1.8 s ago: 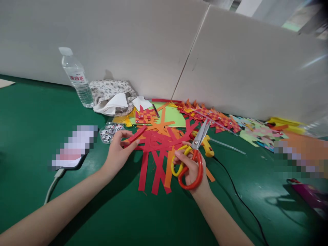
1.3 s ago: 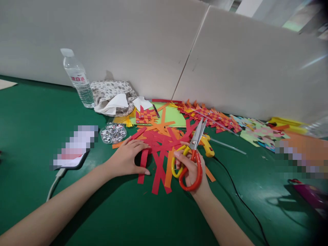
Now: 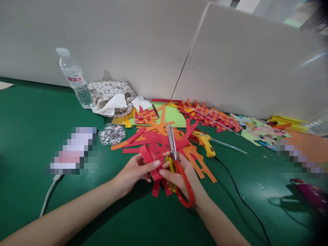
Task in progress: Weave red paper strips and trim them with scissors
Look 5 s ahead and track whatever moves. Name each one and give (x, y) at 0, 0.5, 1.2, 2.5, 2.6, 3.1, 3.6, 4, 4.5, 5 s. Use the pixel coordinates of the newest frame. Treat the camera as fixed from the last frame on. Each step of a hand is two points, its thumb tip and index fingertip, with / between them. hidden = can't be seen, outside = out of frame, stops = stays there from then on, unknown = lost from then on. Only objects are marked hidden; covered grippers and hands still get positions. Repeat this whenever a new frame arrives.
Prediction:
scissors with red and yellow handles: (176, 165) (170, 168) (178, 163) stops
red paper strip: (150, 162) (149, 162) (157, 158) (152, 158) stops
left hand: (161, 162)/(157, 162) (162, 164)/(157, 165) (161, 164)/(156, 170) (157, 158)/(151, 164) (152, 150)/(146, 161) (144, 143)/(142, 147) (144, 144)/(141, 147) (144, 142)/(143, 148) (158, 171)/(154, 166) (158, 171)/(153, 167)
right hand: (160, 170)/(165, 157) (153, 179)/(160, 161) (162, 168)/(166, 155) (160, 170)/(164, 157) stops

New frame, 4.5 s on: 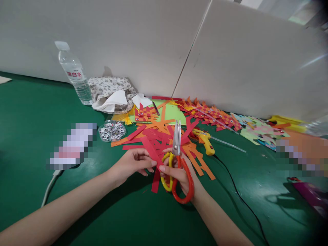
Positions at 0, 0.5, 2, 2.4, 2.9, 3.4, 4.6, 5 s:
scissors with red and yellow handles: (177, 160) (177, 160) (176, 161) (177, 160) (178, 160) (183, 158) (167, 160) (166, 160)
red paper strip: (152, 153) (152, 154) (152, 155) (151, 152) (151, 153) (149, 149) (132, 137) (135, 138)
left hand: (158, 167)/(153, 162) (158, 167)/(153, 163) (147, 142)/(143, 149) (161, 163)/(157, 167) (162, 165)/(159, 168) (159, 161)/(155, 162) (149, 145)/(144, 150) (150, 148)/(146, 152)
right hand: (160, 166)/(164, 153) (160, 166)/(165, 153) (159, 168)/(164, 154) (159, 166)/(164, 153) (161, 165)/(167, 152) (164, 160)/(173, 148) (158, 170)/(164, 149) (157, 170)/(163, 150)

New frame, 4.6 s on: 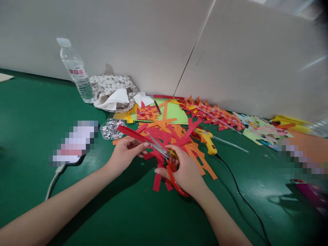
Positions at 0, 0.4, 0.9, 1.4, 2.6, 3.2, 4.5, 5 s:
red paper strip: (134, 135) (137, 137) (136, 136) (136, 137) (138, 137) (138, 139) (141, 147) (142, 149)
left hand: (151, 144)/(146, 148) (152, 146)/(148, 151) (151, 147)/(148, 150) (151, 147)/(149, 151) (152, 150)/(149, 151) (154, 154)/(151, 155) (155, 161)/(155, 160) (155, 162)/(155, 161)
right hand: (159, 169)/(166, 148) (159, 169)/(165, 149) (159, 168)/(166, 148) (159, 167)/(166, 149) (158, 171)/(165, 153) (157, 170)/(165, 153) (156, 174)/(163, 156) (155, 175)/(162, 157)

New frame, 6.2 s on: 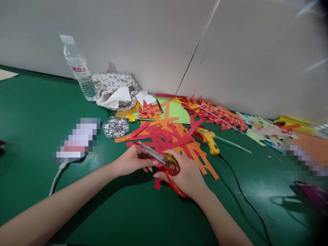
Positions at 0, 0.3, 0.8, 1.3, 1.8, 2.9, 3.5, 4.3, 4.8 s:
scissors with red and yellow handles: (166, 164) (165, 165) (165, 165) (164, 165) (177, 157) (174, 161) (177, 158) (185, 156) (192, 153)
red paper strip: (147, 153) (147, 156) (147, 159) (147, 160) (152, 149) (156, 153) (157, 155) (156, 145) (169, 158)
left hand: (160, 166)/(158, 163) (161, 167)/(159, 164) (159, 170)/(158, 166) (159, 171)/(158, 166) (162, 163)/(156, 163) (157, 149)/(152, 153) (151, 141)/(147, 142) (147, 136)/(149, 143) (160, 166)/(160, 169)
right hand: (156, 173)/(164, 155) (156, 173)/(164, 154) (155, 175)/(163, 154) (158, 171)/(163, 153) (163, 161)/(170, 150) (163, 168)/(166, 154) (165, 166)/(167, 152) (170, 155)/(174, 146) (175, 152)/(182, 142)

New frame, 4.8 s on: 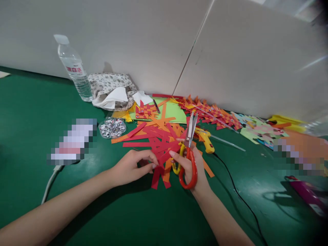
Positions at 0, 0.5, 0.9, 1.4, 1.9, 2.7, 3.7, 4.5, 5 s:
scissors with red and yellow handles: (188, 152) (188, 152) (184, 154) (184, 153) (184, 153) (188, 152) (188, 152) (189, 151) (195, 150)
red paper strip: (165, 157) (163, 161) (158, 167) (158, 167) (159, 167) (141, 132) stops
red paper strip: (137, 144) (137, 144) (137, 144) (137, 144) (137, 144) (137, 144) (145, 139) (161, 161) (166, 151)
left hand: (156, 165)/(157, 168) (158, 168)/(149, 163) (157, 167)/(143, 160) (157, 168)/(142, 160) (156, 171)/(151, 169) (136, 142)/(139, 132) (145, 142)/(144, 143) (145, 150)/(153, 148) (138, 153)/(146, 161)
right hand: (171, 151)/(178, 141) (170, 153)/(177, 142) (166, 156)/(173, 142) (167, 156)/(173, 143) (166, 157)/(173, 142) (173, 150)/(179, 141) (172, 150)/(179, 141) (173, 148)/(180, 145) (180, 146)/(191, 149)

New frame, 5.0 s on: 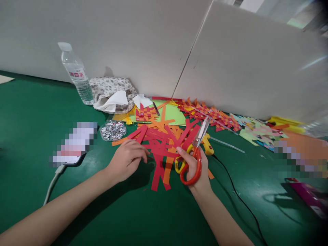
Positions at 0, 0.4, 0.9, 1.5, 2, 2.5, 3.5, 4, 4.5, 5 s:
scissors with red and yellow handles: (194, 152) (188, 153) (185, 155) (186, 161) (181, 163) (178, 163) (181, 161) stops
red paper strip: (165, 153) (160, 157) (155, 150) (155, 156) (155, 158) (156, 159) (156, 159) (155, 157) (155, 156) (152, 154)
left hand: (138, 155)/(146, 163) (152, 153)/(148, 163) (145, 141)/(149, 142) (149, 146)/(143, 144) (149, 148)/(146, 148) (150, 148)/(143, 146) (150, 150)/(142, 143) (149, 147)/(144, 143) (148, 146)/(142, 144) (158, 163)/(152, 160)
right hand: (179, 148)/(190, 151) (171, 153)/(179, 145) (169, 157)/(175, 144) (170, 160)/(174, 150) (163, 168)/(167, 154) (162, 169)/(166, 155) (161, 168)/(169, 150) (163, 165)/(168, 150) stops

